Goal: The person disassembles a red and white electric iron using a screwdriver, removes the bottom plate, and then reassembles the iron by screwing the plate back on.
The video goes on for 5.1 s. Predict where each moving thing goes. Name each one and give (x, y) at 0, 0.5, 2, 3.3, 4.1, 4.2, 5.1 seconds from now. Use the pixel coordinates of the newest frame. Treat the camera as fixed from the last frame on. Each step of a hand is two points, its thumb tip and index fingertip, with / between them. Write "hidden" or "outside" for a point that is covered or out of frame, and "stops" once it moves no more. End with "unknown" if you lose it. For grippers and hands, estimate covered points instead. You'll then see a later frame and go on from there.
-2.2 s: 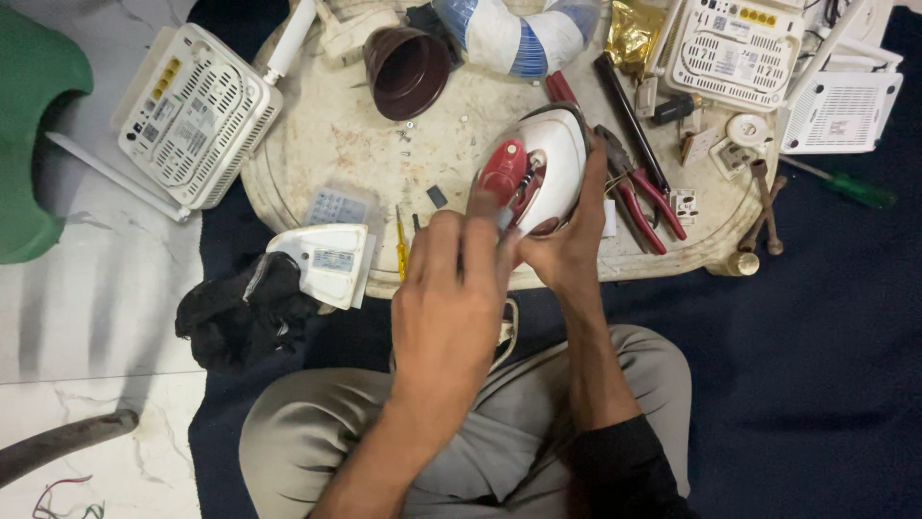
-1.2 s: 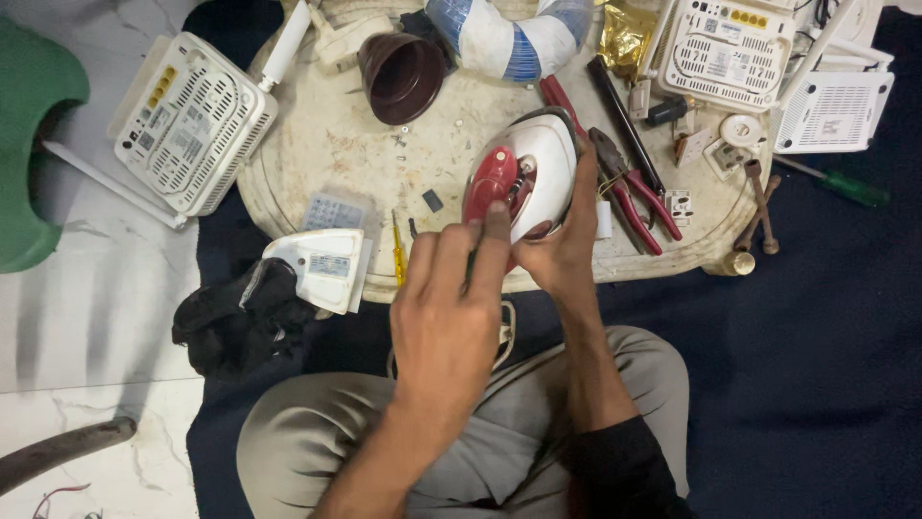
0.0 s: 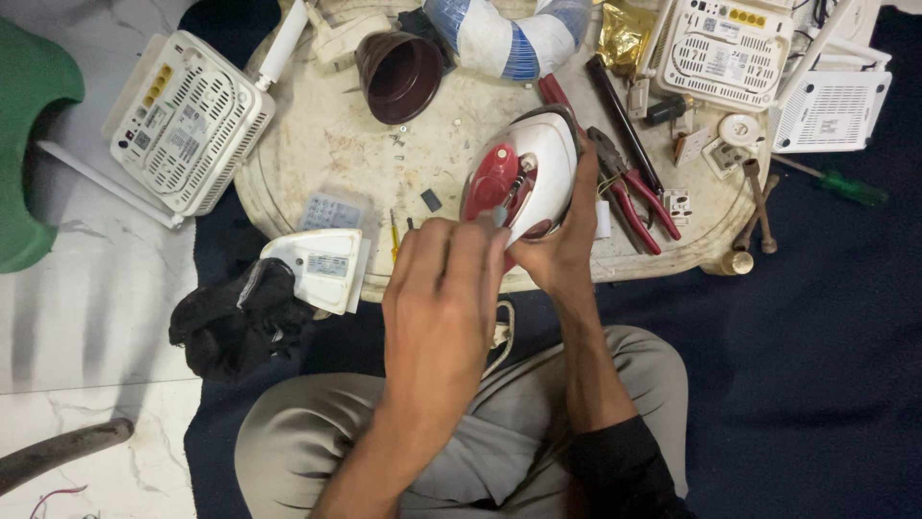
green and grey screwdriver: (497, 216) (494, 226) (492, 232) (501, 240) (516, 220) (500, 219) (513, 228)
left hand: (501, 242)/(488, 229) (503, 256)/(464, 265) (497, 250)/(462, 263) (492, 281)/(482, 252) (518, 240)/(499, 206) (525, 226)/(489, 212) (520, 252)/(492, 251)
right hand: (482, 222)/(576, 134) (482, 233)/(576, 138) (523, 197)/(573, 140) (517, 196)/(562, 127) (531, 178)/(564, 114) (527, 181)/(563, 117) (520, 186)/(561, 119)

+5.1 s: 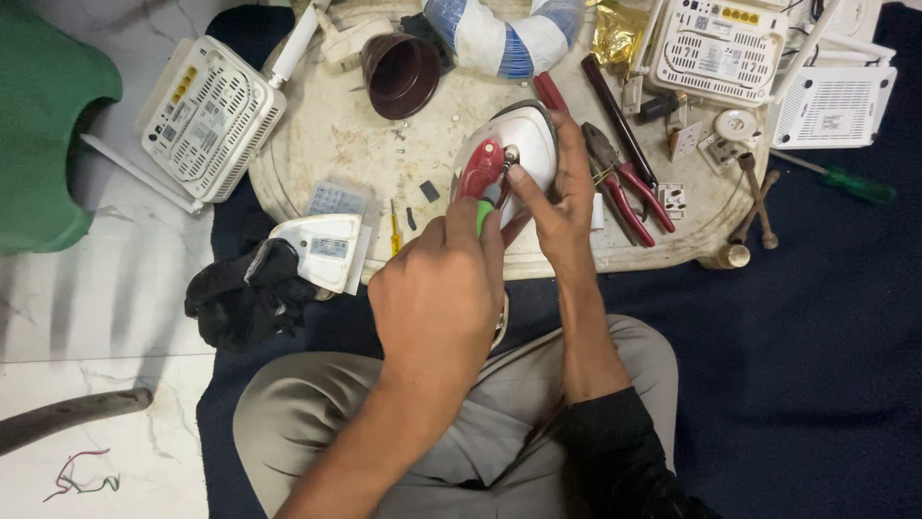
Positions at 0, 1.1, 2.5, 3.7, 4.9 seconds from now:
left hand: (496, 216)/(473, 219) (495, 226)/(494, 201) (489, 204)/(474, 197) (519, 203)/(490, 174) (497, 203)/(501, 250)

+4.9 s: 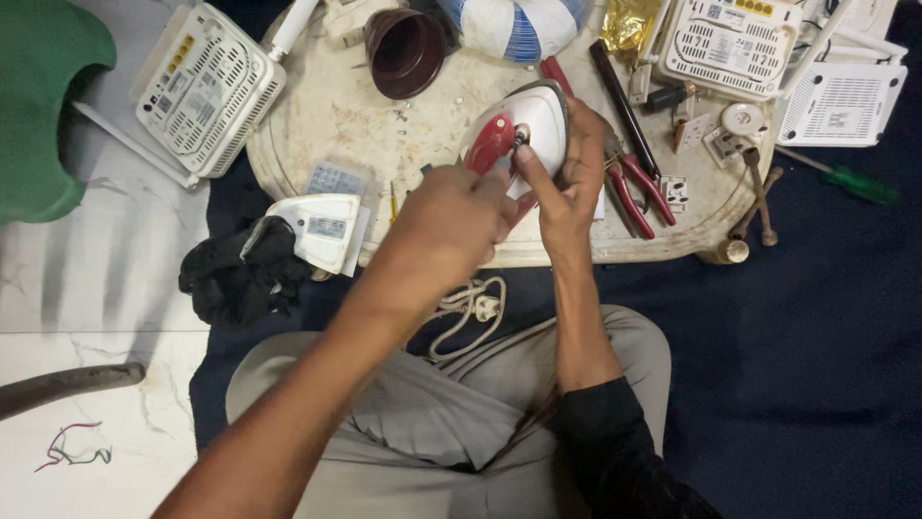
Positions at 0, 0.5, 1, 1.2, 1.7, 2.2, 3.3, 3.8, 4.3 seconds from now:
green and grey screwdriver: (503, 167) (500, 173) (507, 164) (508, 166) (509, 163) (525, 156) stops
left hand: (500, 183)/(502, 231) (486, 210)/(472, 201) (510, 174)/(515, 209) (508, 172)/(525, 212) (519, 199)/(479, 190) (521, 164)/(530, 198) (534, 174)/(515, 155) (515, 153)/(535, 197) (520, 187)/(495, 183)
right hand: (522, 153)/(567, 97) (523, 154)/(564, 104) (535, 148)/(572, 106) (532, 148)/(571, 103) (534, 148)/(572, 104) (545, 141)/(583, 97) (548, 140)/(583, 104) (545, 140)/(580, 103) (538, 148)/(571, 111)

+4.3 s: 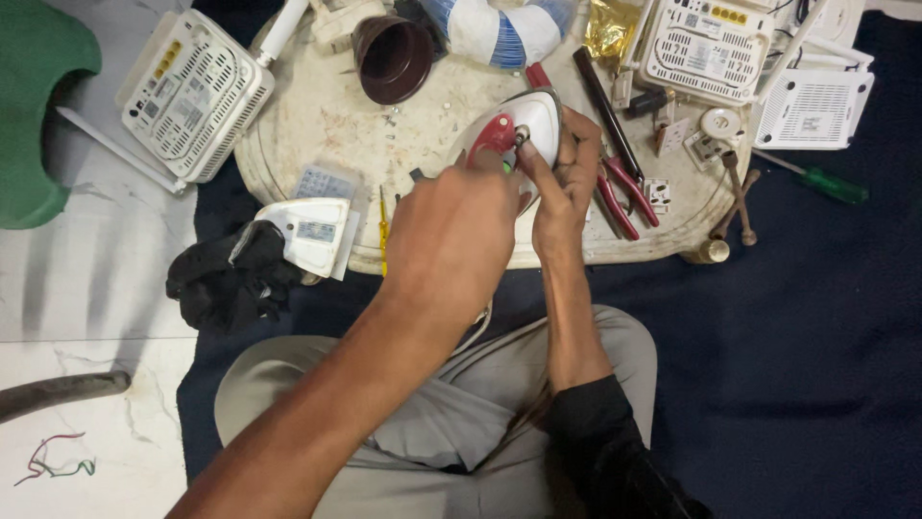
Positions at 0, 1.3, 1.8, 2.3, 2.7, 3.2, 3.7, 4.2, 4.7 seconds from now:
red and white electric iron: (507, 151) (507, 150) (504, 159) (506, 158) (511, 159) (495, 167) (499, 167) (509, 153) (508, 156)
green and grey screwdriver: (509, 160) (519, 163) (518, 167) (523, 162) (529, 163) (518, 175) (523, 172) (512, 165) (518, 165)
left hand: (509, 190)/(485, 187) (506, 201)/(496, 196) (541, 169)/(501, 175) (515, 196)/(509, 194) (533, 202)/(524, 191) (528, 194)/(497, 206) (536, 190)/(505, 202) (497, 203)/(511, 165) (525, 185)/(494, 179)
right hand: (526, 151)/(558, 114) (536, 143)/(564, 108) (540, 141)/(568, 111) (541, 142)/(568, 110) (543, 140)/(571, 114) (534, 144)/(562, 109) stops

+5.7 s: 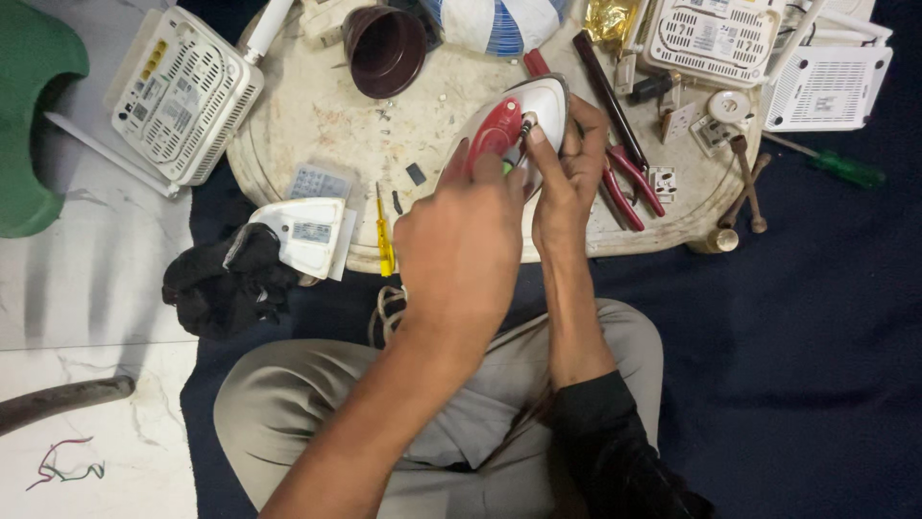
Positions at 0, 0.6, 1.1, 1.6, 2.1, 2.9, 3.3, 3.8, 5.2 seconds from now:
red and white electric iron: (504, 144) (508, 146) (511, 148) (506, 148) (494, 162) (507, 155) (496, 164) (499, 159) (502, 167)
green and grey screwdriver: (511, 157) (519, 160) (508, 156) (515, 161) (512, 166) (518, 166) (514, 167) (511, 172) (494, 195)
left hand: (518, 179)/(489, 187) (529, 177)/(497, 172) (512, 172)/(483, 181) (500, 208)/(495, 188) (512, 167)/(526, 203) (498, 202)/(490, 195) (512, 182)/(515, 205) (489, 211)/(481, 203) (498, 228)/(508, 228)

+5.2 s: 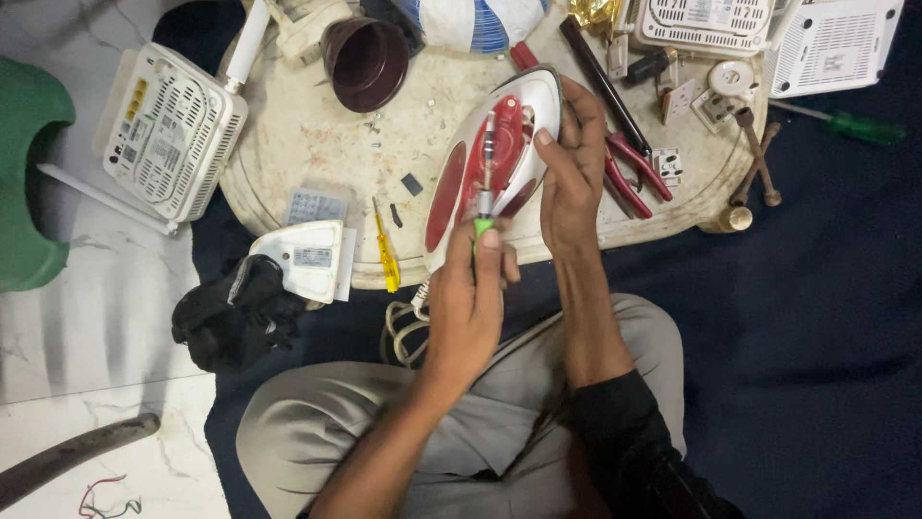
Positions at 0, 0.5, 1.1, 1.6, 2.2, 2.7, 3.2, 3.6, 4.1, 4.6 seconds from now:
red and white electric iron: (493, 164) (496, 159) (495, 159) (492, 164) (484, 179) (480, 182) (478, 180) (480, 181) (482, 186) (479, 193)
green and grey screwdriver: (484, 202) (446, 175) (489, 179) (476, 185) (424, 162) (423, 165) (417, 168) (420, 161) (412, 168) (419, 164)
left hand: (491, 239)/(503, 234) (505, 198)/(442, 156) (506, 195)/(480, 145) (496, 192)/(480, 158) (479, 187)/(454, 144) (470, 182)/(456, 158) (463, 180)/(448, 168) (472, 170)/(437, 154) (474, 178)/(434, 142) (477, 194)/(445, 145)
right hand: (539, 137)/(559, 79) (522, 154)/(544, 78) (523, 157)/(541, 81) (510, 167)/(538, 83) (499, 177)/(523, 94) (482, 193)/(510, 128) (476, 191)/(513, 143) (489, 185)/(521, 178) (499, 166)/(525, 94) (496, 180)/(513, 110)

